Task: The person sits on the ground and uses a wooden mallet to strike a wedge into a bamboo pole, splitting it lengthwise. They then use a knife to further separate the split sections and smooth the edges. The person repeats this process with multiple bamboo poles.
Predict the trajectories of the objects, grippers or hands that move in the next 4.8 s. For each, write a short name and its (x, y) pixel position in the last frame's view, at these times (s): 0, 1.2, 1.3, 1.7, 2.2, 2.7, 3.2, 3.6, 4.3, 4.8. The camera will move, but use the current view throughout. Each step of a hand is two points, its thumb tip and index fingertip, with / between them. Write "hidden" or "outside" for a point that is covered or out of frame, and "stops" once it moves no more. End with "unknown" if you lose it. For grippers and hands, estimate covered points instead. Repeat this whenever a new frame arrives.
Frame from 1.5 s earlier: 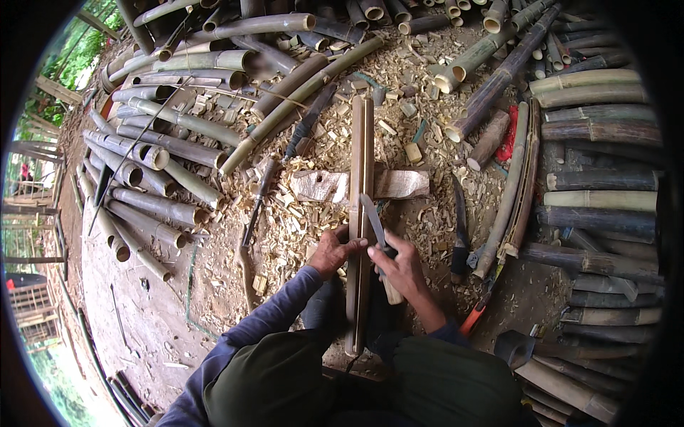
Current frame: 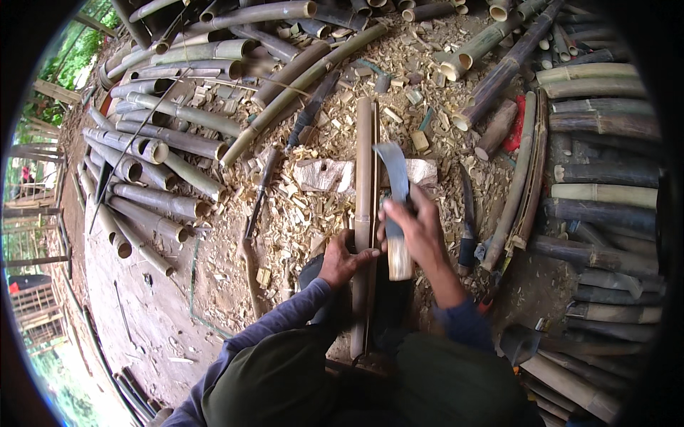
slotted bamboo pole: (364, 222) (364, 221) (366, 221) (390, 159) (394, 141) (350, 184) (369, 186) stops
curved knife with wooden handle: (398, 211) (393, 186) (401, 155) (487, 196) (509, 239) (436, 250) (411, 264) (399, 281) (396, 274) (397, 271)
left hand: (375, 252)/(361, 239) (378, 255)/(349, 235) (379, 259)/(354, 235) (401, 180)/(393, 148) (367, 131)/(393, 117) (350, 189)/(372, 175) (379, 252)/(360, 238) (376, 255)/(366, 243) stops
right hand: (386, 201)/(386, 186) (388, 168)/(384, 167) (396, 140)/(393, 139) (492, 185)/(484, 179) (506, 238)/(502, 235) (431, 253)/(431, 233) (401, 265)/(398, 244) (394, 279)/(388, 261) (388, 270)/(383, 255) (394, 262)/(387, 254)

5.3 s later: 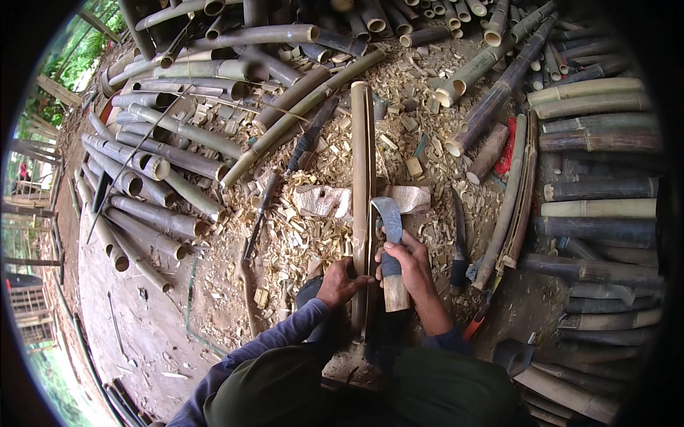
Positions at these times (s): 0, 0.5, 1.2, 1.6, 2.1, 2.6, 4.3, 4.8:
curved knife with wooden handle: (392, 252) (393, 183) (415, 191) (395, 291) (389, 297) (402, 282) (382, 135) (395, 272)
right hand: (388, 240)/(382, 232) (386, 169)/(380, 168) (411, 186)/(399, 181) (386, 302)/(392, 298) (383, 305)/(389, 276) (388, 282)/(389, 278) (364, 122)/(376, 118) (385, 277)/(384, 259)

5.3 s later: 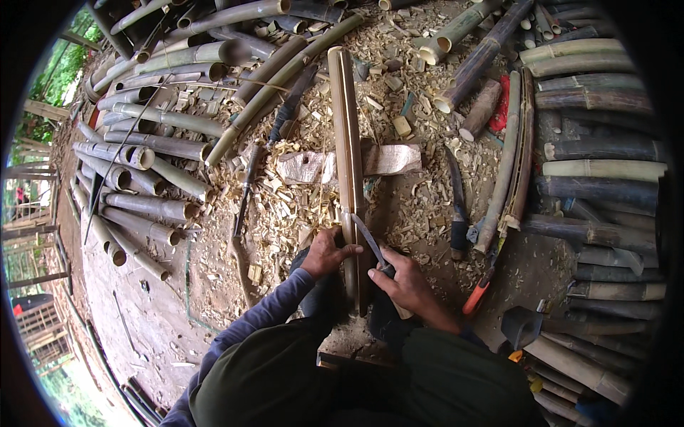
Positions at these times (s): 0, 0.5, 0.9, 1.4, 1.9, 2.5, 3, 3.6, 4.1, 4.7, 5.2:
curved knife with wooden handle: (382, 263) (381, 244) (382, 242) (376, 174) (377, 150) (367, 124) (362, 87) (388, 242) (384, 223) (373, 94) (383, 223)
right hand: (372, 272)/(376, 240) (368, 248)/(367, 235) (372, 246)/(374, 239) (365, 176)/(363, 160) (364, 152)/(362, 137) (354, 121)/(361, 111) (349, 79)/(357, 70) (380, 245)/(378, 241) (376, 218)/(373, 212) (363, 80)/(362, 85) (372, 225)/(370, 220)

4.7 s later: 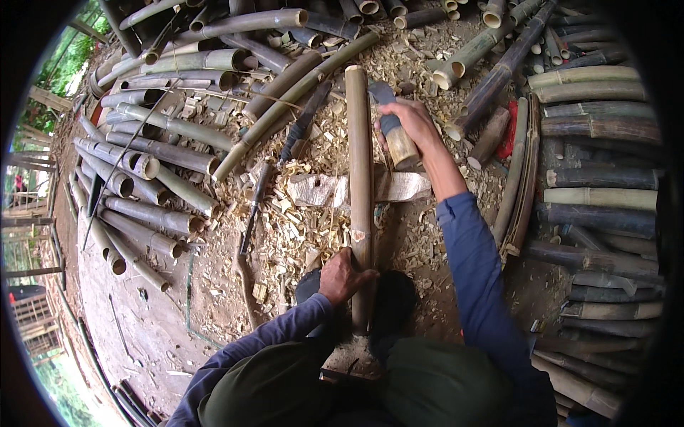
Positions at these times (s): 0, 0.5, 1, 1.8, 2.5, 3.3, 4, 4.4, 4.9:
slotted bamboo pole: (361, 199) (360, 203) (356, 205) (381, 115) (431, 289) (472, 411) (425, 221) (370, 161) (319, 152)
curved knife with wooden handle: (390, 122) (394, 252) (386, 291) (520, 276) hidden hidden (438, 310) (402, 292) (388, 299)
left hand: (377, 275)/(349, 262) (366, 277)/(360, 259) (365, 273)/(355, 259) (398, 246)/(363, 139) unknown
right hand: (382, 106)/(380, 111) (384, 255)/(381, 249) (377, 293)/(379, 273) (515, 285)/(516, 270) unknown

